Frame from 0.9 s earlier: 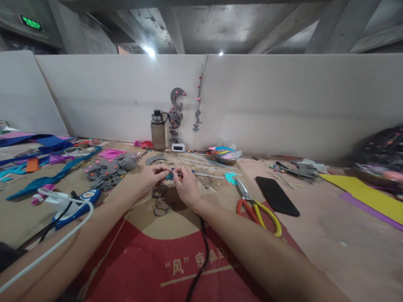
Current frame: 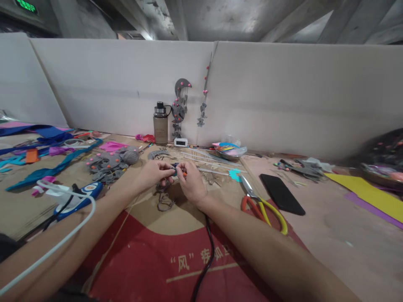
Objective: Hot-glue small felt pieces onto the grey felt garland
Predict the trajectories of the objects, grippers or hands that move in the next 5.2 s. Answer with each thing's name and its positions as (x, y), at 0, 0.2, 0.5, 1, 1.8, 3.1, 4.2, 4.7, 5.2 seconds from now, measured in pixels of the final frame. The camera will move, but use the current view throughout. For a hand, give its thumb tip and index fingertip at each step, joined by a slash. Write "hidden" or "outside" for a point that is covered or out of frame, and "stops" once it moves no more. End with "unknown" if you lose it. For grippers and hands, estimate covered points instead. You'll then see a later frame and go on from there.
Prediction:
small teal felt piece: (175, 170) (175, 171) (177, 170) (173, 169) (175, 172) (147, 147) (158, 152) stops
grey yarn garland string: (164, 193) (163, 193) (164, 192) (163, 192) (164, 192) (156, 186) stops
blue hot glue gun: hidden hidden hidden hidden hidden (182, 169) (180, 156) stops
right hand: (178, 167)/(177, 170) (178, 167)/(177, 170) (178, 169)/(177, 171) (177, 170)/(176, 170) (178, 167)/(178, 170) (181, 167)/(185, 167) (176, 166)/(176, 162) stops

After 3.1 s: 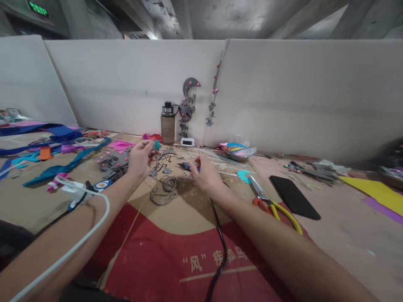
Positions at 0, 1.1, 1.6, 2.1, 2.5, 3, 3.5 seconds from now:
small teal felt piece: (157, 145) (168, 150) stops
blue hot glue gun: (191, 168) (190, 154) (188, 156) stops
left hand: (156, 143)/(153, 144) (167, 148)/(165, 151) stops
right hand: (190, 166)/(194, 166) (186, 165)/(186, 161) stops

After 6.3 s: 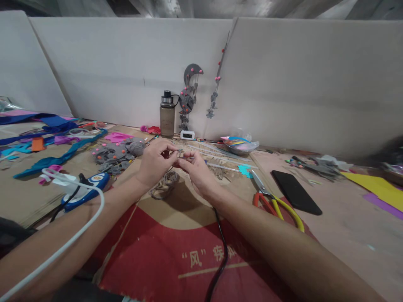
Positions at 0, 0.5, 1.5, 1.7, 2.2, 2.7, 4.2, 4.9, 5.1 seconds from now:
small teal felt piece: (179, 154) (183, 156) (183, 155) (183, 156) (183, 157) (182, 159) (183, 157) (184, 161) (185, 161)
left hand: (175, 152)/(177, 152) (184, 153)/(184, 153) (182, 153)/(182, 156) (182, 154)/(182, 156) (183, 154)/(183, 158) (184, 155)/(183, 158) (182, 156)/(181, 159) (184, 159)/(182, 161) (184, 159)/(182, 162)
right hand: (178, 159)/(186, 154) (186, 155)/(187, 155) (185, 156)/(184, 161) (185, 156)/(186, 161) (185, 156)/(186, 162) (185, 156)/(186, 157) (186, 158)/(188, 154) stops

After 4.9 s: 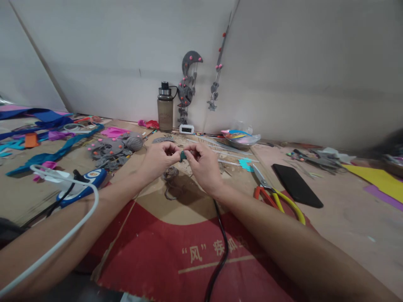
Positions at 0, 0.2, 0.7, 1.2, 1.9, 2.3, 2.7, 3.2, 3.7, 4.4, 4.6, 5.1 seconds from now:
small teal felt piece: (183, 155) (183, 155) (182, 157) (181, 163) stops
grey yarn garland string: (170, 178) (170, 178) (171, 178) (173, 185) stops
left hand: (182, 153)/(180, 156) (182, 154)/(180, 157) (181, 155)/(180, 157) (180, 161)/(180, 163) stops
right hand: (186, 152)/(184, 152) (186, 152)/(185, 154) (186, 153)/(185, 156) (184, 160)/(184, 163) stops

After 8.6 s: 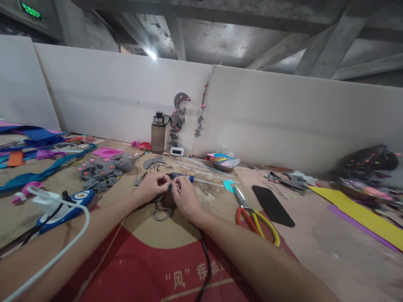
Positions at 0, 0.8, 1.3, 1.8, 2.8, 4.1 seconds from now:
small teal felt piece: (170, 186) (171, 184) (172, 186) (172, 184) (171, 183) (152, 161)
grey yarn garland string: (161, 210) (161, 204) (162, 207) (162, 207) (162, 208) (152, 197)
left hand: (171, 184)/(169, 186) (169, 175)/(172, 183) (171, 182)/(171, 185) (171, 182)/(170, 185) (169, 182)/(171, 183) (152, 158)/(149, 159)
right hand: (174, 183)/(172, 185) (177, 180)/(175, 184) (177, 180)/(175, 181) (176, 181)/(175, 184) (174, 183)/(172, 182) (183, 184)/(192, 182)

